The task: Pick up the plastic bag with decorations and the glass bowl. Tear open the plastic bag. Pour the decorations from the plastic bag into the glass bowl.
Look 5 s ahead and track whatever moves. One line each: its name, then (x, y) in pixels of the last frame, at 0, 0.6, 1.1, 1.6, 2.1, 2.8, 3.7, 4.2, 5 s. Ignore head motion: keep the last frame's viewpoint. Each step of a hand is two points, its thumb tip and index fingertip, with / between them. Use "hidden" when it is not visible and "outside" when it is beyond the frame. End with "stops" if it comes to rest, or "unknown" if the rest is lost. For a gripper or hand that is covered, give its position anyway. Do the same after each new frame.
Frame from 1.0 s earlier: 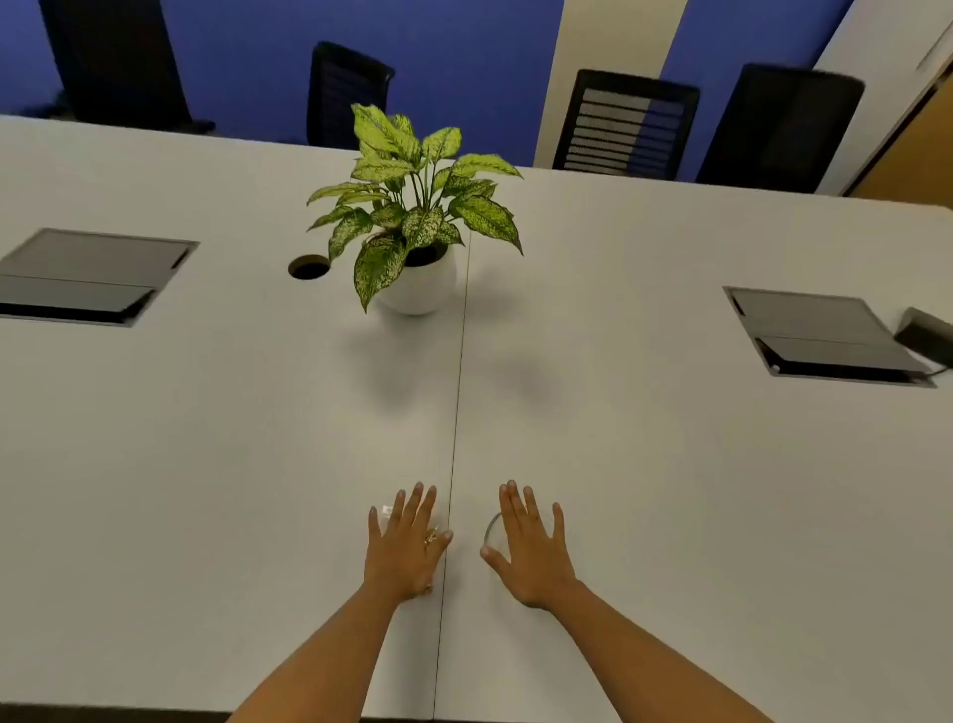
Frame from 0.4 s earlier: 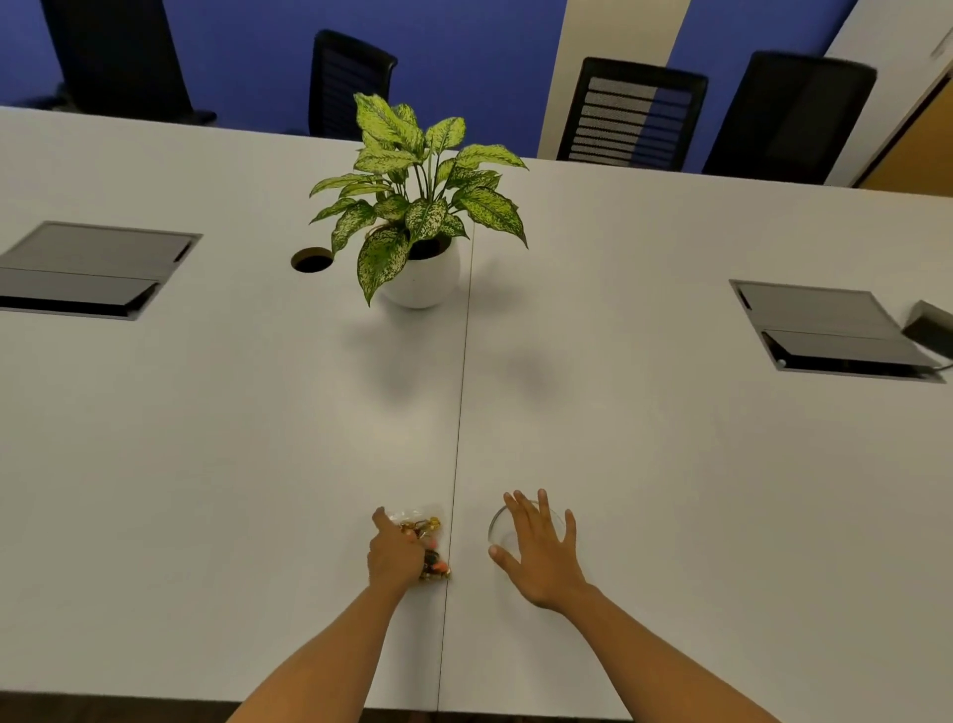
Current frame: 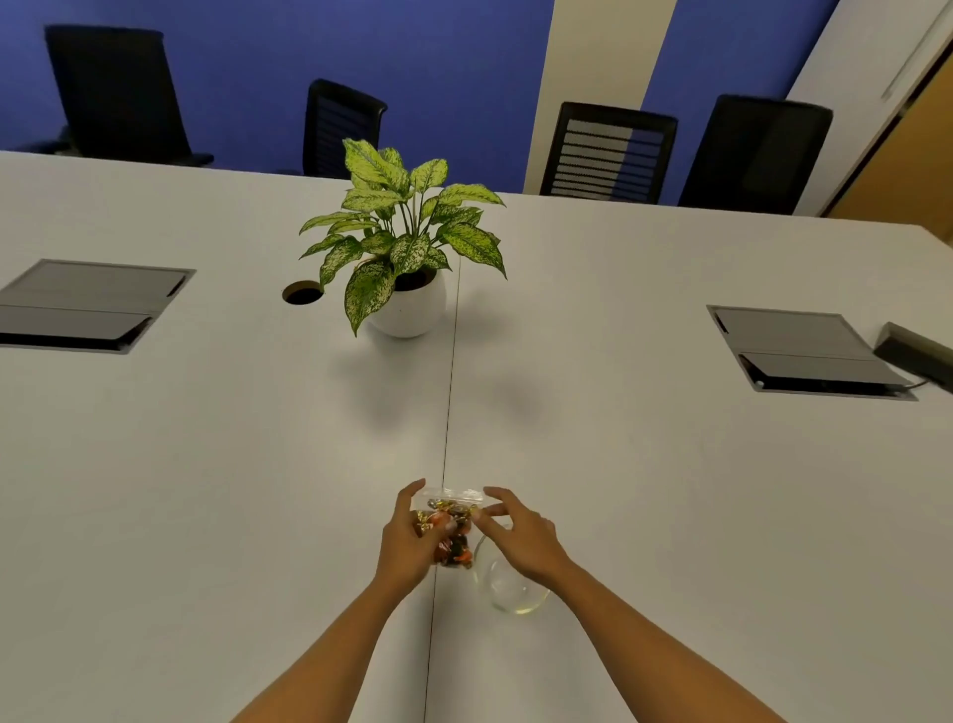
small clear plastic bag: (450, 525) (495, 458) (490, 480) (502, 503) (498, 502) (500, 519) (493, 496) (490, 507) (491, 550)
orange and gold decorations: (450, 535) hidden hidden hidden hidden (500, 512) (489, 494) (471, 510) (477, 549)
left hand: (454, 521)/(427, 480) (470, 443)/(462, 462) (480, 470)/(481, 481) (507, 474)/(499, 481) (506, 483)/(500, 487) (475, 482)/(480, 498) (429, 459)/(458, 481) (448, 471)/(480, 484) (469, 516)/(477, 520)
right hand: (475, 509)/(482, 490) (492, 461)/(488, 456) (488, 489)/(479, 491) (502, 469)/(502, 483) (511, 480)/(503, 487) (520, 488)/(523, 498) (518, 449)/(517, 460) (543, 461)/(539, 467) (518, 540)/(520, 539)

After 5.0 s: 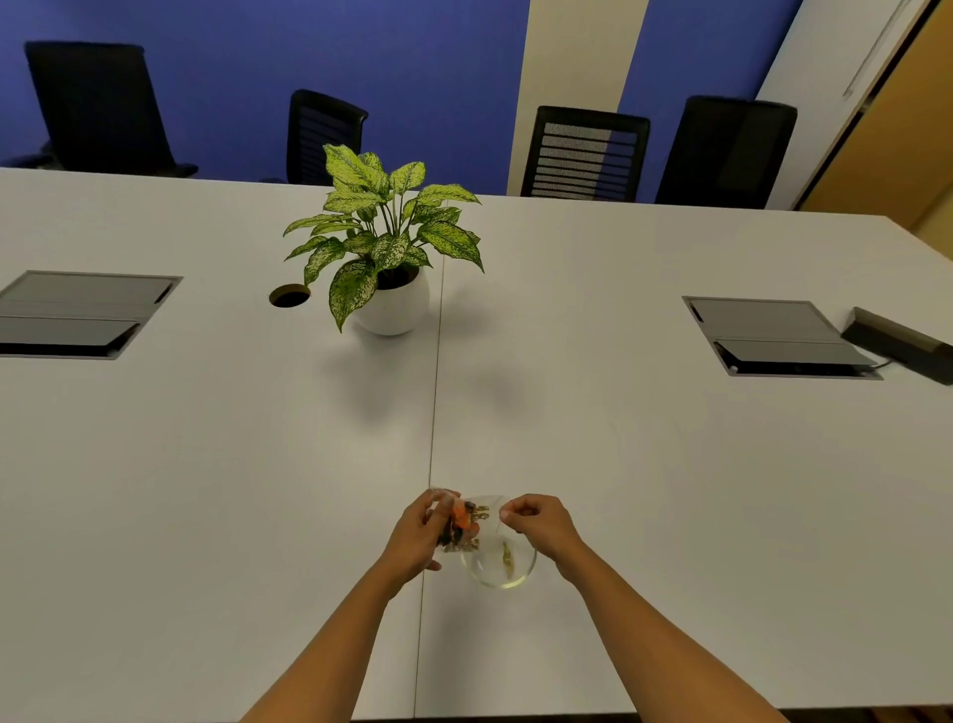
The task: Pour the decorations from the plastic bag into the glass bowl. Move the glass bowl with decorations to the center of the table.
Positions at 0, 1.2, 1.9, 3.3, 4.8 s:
small clear plastic bag: (474, 523) (475, 520) (487, 523) (396, 536) hidden
round glass bowl: (499, 550) (499, 550) (499, 550) (495, 546) (524, 397)
orange and gold decorations: (462, 526) (499, 555) (499, 555) (493, 552) (524, 402)
left hand: (452, 493)/(461, 497) (457, 491)/(461, 494) (464, 491)/(469, 497) (392, 552)/(387, 564) (514, 434)/(500, 382)
right hand: (501, 516)/(502, 515) (504, 512)/(506, 514) (514, 514)/(513, 514) (488, 551)/(498, 495) (532, 443)/(554, 368)

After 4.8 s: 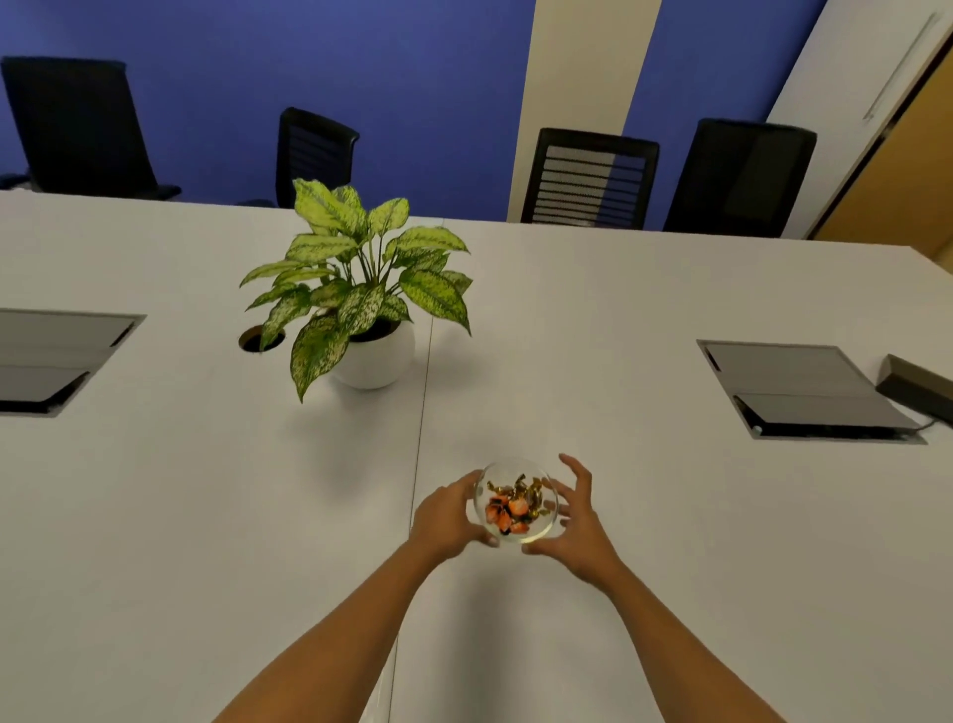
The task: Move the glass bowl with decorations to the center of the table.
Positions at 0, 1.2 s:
round glass bowl: (515, 502) (502, 363)
orange and gold decorations: (515, 507) (501, 366)
left hand: (503, 545)/(487, 472) (493, 389)/(476, 354)
right hand: (524, 558)/(552, 461) (503, 389)/(524, 340)

